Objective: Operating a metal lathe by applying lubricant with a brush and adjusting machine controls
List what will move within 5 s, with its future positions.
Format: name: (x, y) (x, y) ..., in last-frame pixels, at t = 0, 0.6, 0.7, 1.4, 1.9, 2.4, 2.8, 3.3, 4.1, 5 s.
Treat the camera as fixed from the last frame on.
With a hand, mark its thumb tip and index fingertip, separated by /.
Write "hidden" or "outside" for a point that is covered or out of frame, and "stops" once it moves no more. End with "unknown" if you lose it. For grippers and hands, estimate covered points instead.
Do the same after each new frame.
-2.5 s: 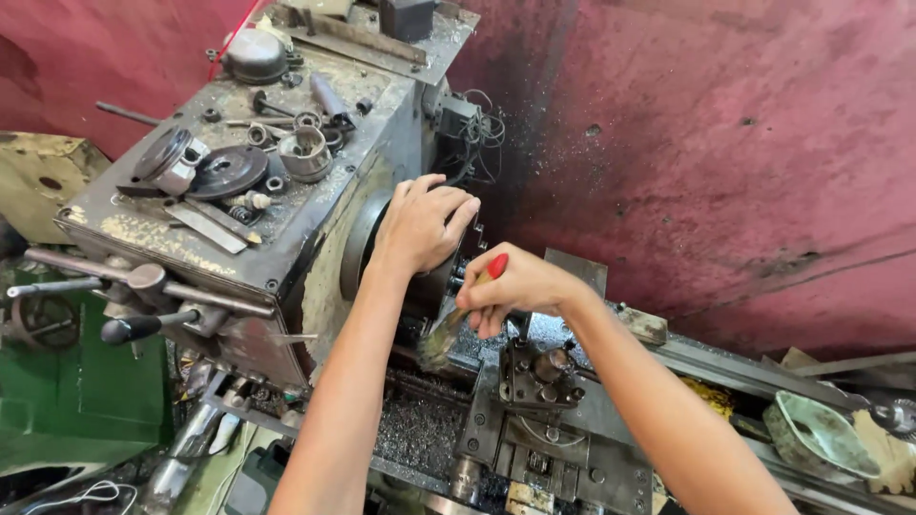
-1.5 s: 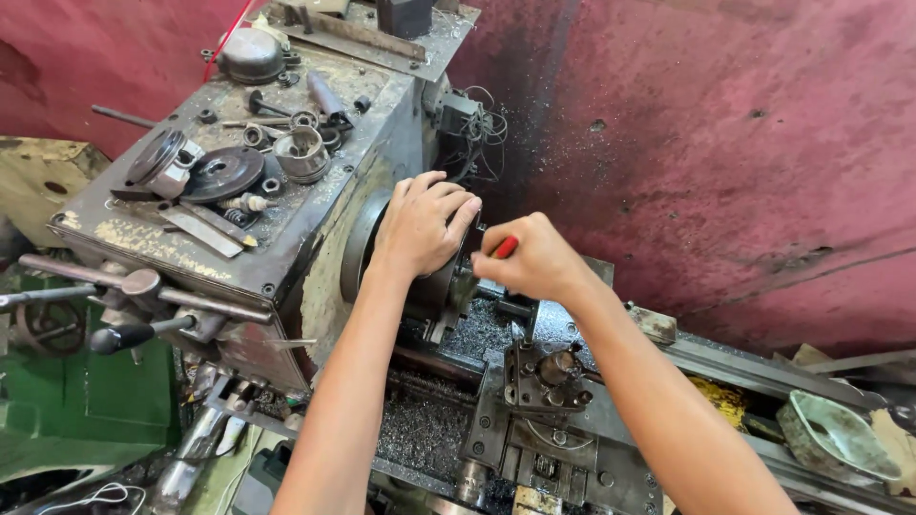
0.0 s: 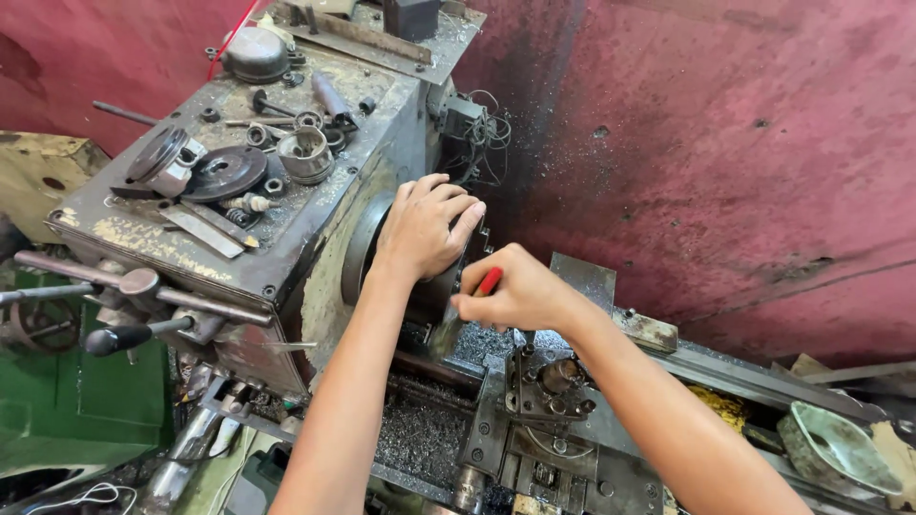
red-tipped paintbrush: (464, 308) (470, 295) (460, 308) (460, 310) (452, 323) (456, 309) (467, 290) (484, 261) (485, 278) (515, 235)
left hand: (481, 209)/(478, 206) (481, 208)/(479, 205) (480, 208)/(478, 206) (479, 207)/(477, 207) (478, 207)/(477, 207) (480, 206)/(478, 206) (478, 206)/(478, 206) (478, 205)/(476, 207) (478, 207)/(478, 205) (460, 194)/(465, 186)
right hand: (459, 308)/(464, 314) (462, 288)/(480, 294) (459, 312)/(461, 318) (453, 310)/(460, 317) (437, 324)/(457, 326) (447, 309)/(458, 318) (459, 282)/(475, 291) (473, 259)/(491, 265) (478, 276)/(493, 279) (512, 235)/(511, 236)

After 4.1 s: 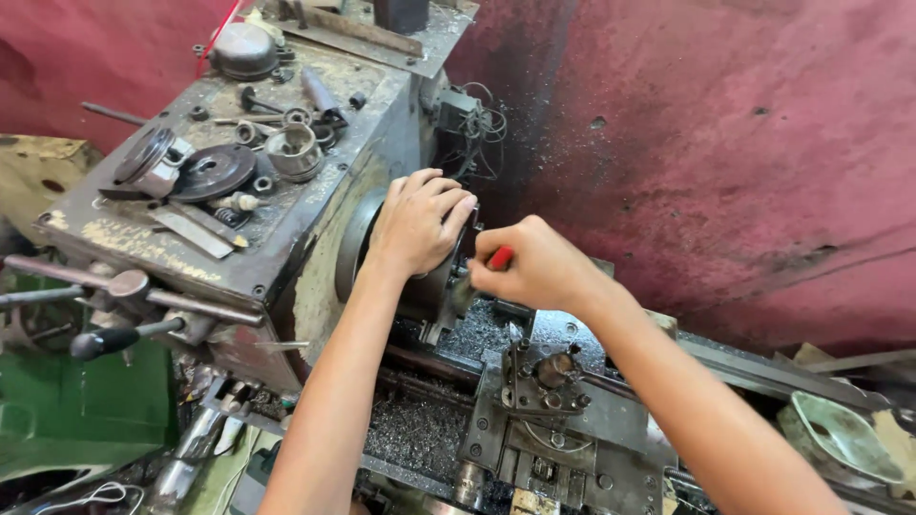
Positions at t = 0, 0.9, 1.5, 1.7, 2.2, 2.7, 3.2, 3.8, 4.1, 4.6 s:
red-tipped paintbrush: (479, 275) (508, 231) (517, 211) (515, 232) (513, 219) (515, 212) (510, 228) (508, 238) (512, 252) (544, 195)
left hand: (472, 203)/(472, 201) (453, 189)/(459, 181) (453, 191)/(460, 177) (449, 192)/(457, 177) (445, 202)/(463, 185) (445, 208)/(462, 195) (445, 208)/(463, 198) (444, 206)/(464, 192) (443, 205)/(461, 185) (452, 211)/(475, 193)
right hand: (472, 273)/(487, 275) (505, 231)/(505, 232) (511, 210)/(509, 216) (518, 227)/(513, 230) (508, 224)/(505, 222) (509, 217)/(502, 211) (508, 228)/(504, 227) (507, 236)/(504, 238) (515, 243)/(516, 248) (545, 191)/(539, 194)

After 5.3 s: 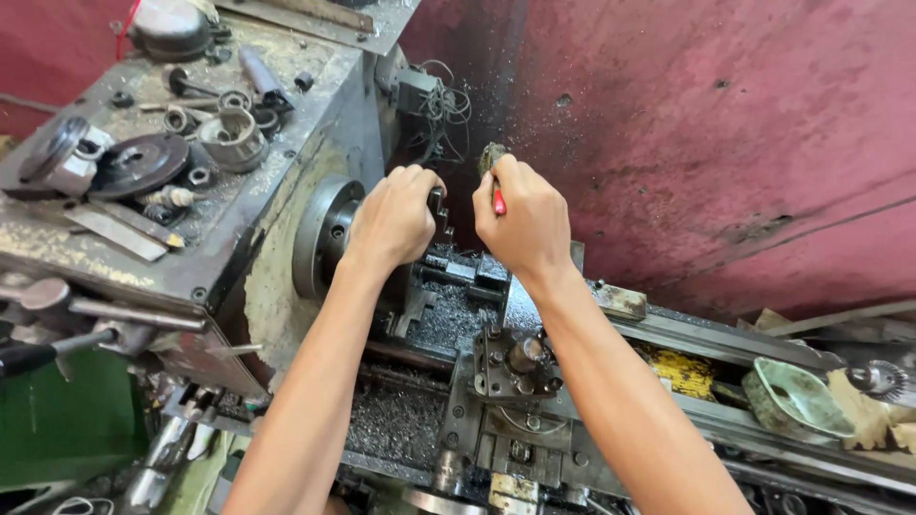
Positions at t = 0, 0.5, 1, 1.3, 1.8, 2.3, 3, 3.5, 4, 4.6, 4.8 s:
red-tipped paintbrush: (495, 179) (484, 195) (450, 262) (423, 301) (449, 271) (442, 300) (420, 346) (424, 348) (416, 344) (413, 380) (420, 392)
left hand: (419, 201)/(439, 188) (398, 251)/(423, 232) (391, 354)/(407, 328) (356, 230)/(344, 210) (446, 195)/(450, 187) (432, 187)/(428, 211) (426, 189)/(424, 218) (425, 191)/(431, 215) (428, 191)/(434, 205) (430, 194)/(434, 196) (432, 195)/(435, 194)
right hand: (489, 180)/(494, 183) (483, 188)/(494, 198) (444, 248)/(466, 260) (409, 304)/(431, 304) (434, 266)/(450, 282) (437, 291)/(445, 311) (405, 344)/(408, 368) (412, 344)/(410, 372) (400, 360)/(401, 346) (411, 409)/(400, 366) (413, 421)/(410, 385)

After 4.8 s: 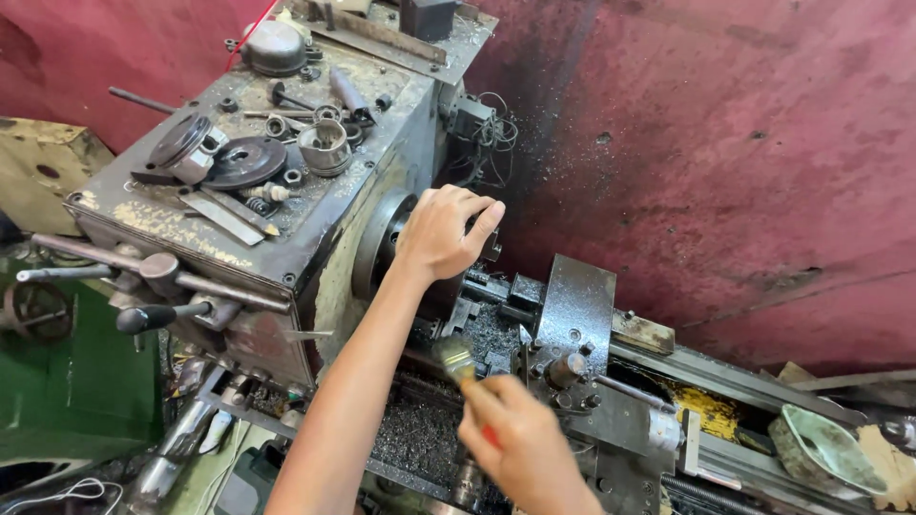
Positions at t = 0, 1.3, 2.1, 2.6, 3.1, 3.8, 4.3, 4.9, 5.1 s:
red-tipped paintbrush: (469, 389) (493, 339) (464, 359) (472, 341) (476, 339) (489, 311) (496, 296) (520, 295) (485, 325)
left hand: (498, 209)/(494, 210) (502, 212)/(495, 208) (503, 212)/(493, 207) (503, 211)/(493, 206) (500, 210)/(494, 209) (482, 193)/(477, 186) (486, 195)/(481, 191) stops
right hand: (462, 415)/(460, 381) (483, 356)/(481, 328) (450, 383)/(452, 354) (456, 360)/(464, 328) (465, 359)/(465, 332) (481, 321)/(481, 294) (490, 306)/(494, 281) (517, 302)/(523, 279) (479, 330)/(479, 311)

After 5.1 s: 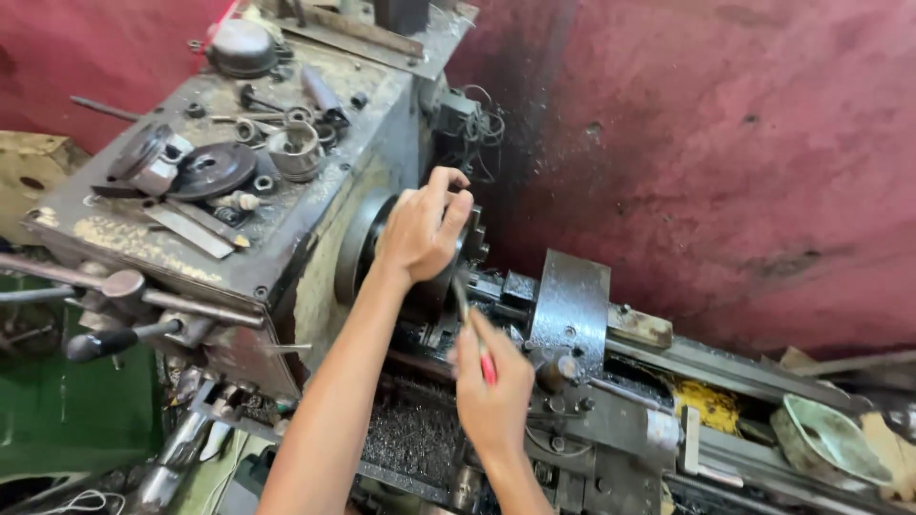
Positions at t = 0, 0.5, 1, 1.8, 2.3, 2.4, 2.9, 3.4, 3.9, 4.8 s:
red-tipped paintbrush: (472, 328) (476, 266) (476, 277) (433, 323) (429, 343) (419, 379) (432, 386) (459, 328) (535, 310) (471, 289)
left hand: (469, 197)/(465, 186) (442, 182)/(462, 164) (452, 148)/(479, 184) (443, 143)/(469, 185) (446, 148)/(469, 186) (449, 151)/(473, 187) (451, 156)/(484, 207) (437, 166)/(479, 200) (412, 216)/(434, 231) (442, 409)/(412, 377)
right hand: (466, 334)/(466, 313) (469, 283)/(463, 259) (469, 301)/(465, 271) (429, 356)/(425, 320) (421, 373)/(418, 335) (410, 411)/(412, 374) (425, 409)/(424, 378) (451, 354)/(447, 317) (536, 328)/(526, 304) (462, 309)/(456, 278)

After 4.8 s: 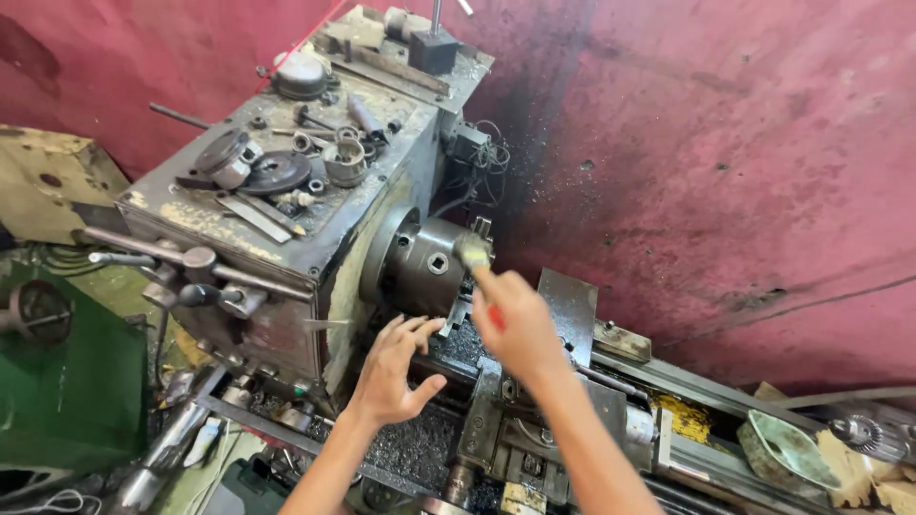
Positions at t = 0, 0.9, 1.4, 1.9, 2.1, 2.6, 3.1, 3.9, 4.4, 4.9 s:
red-tipped paintbrush: (482, 279) (462, 319) (472, 265) (471, 267) (506, 261) (471, 342) (469, 348) (490, 315) (517, 269) (524, 245)
left hand: (451, 382)/(425, 356) (399, 188)/(436, 191) (386, 192)/(419, 180) (389, 194)/(425, 182) (400, 195)/(432, 189) (412, 194)/(443, 207) (413, 191)/(442, 211) (444, 195)/(456, 212) (464, 199)/(465, 208) (464, 199)/(458, 211)
right hand: (474, 295)/(471, 270) (457, 340)/(452, 319) (469, 282)/(456, 264) (475, 285)/(457, 269) (499, 278)/(489, 258) (465, 360)/(461, 333) (459, 360)/(459, 331) (484, 322)/(485, 302) (517, 272)/(510, 268) (527, 244)/(516, 243)

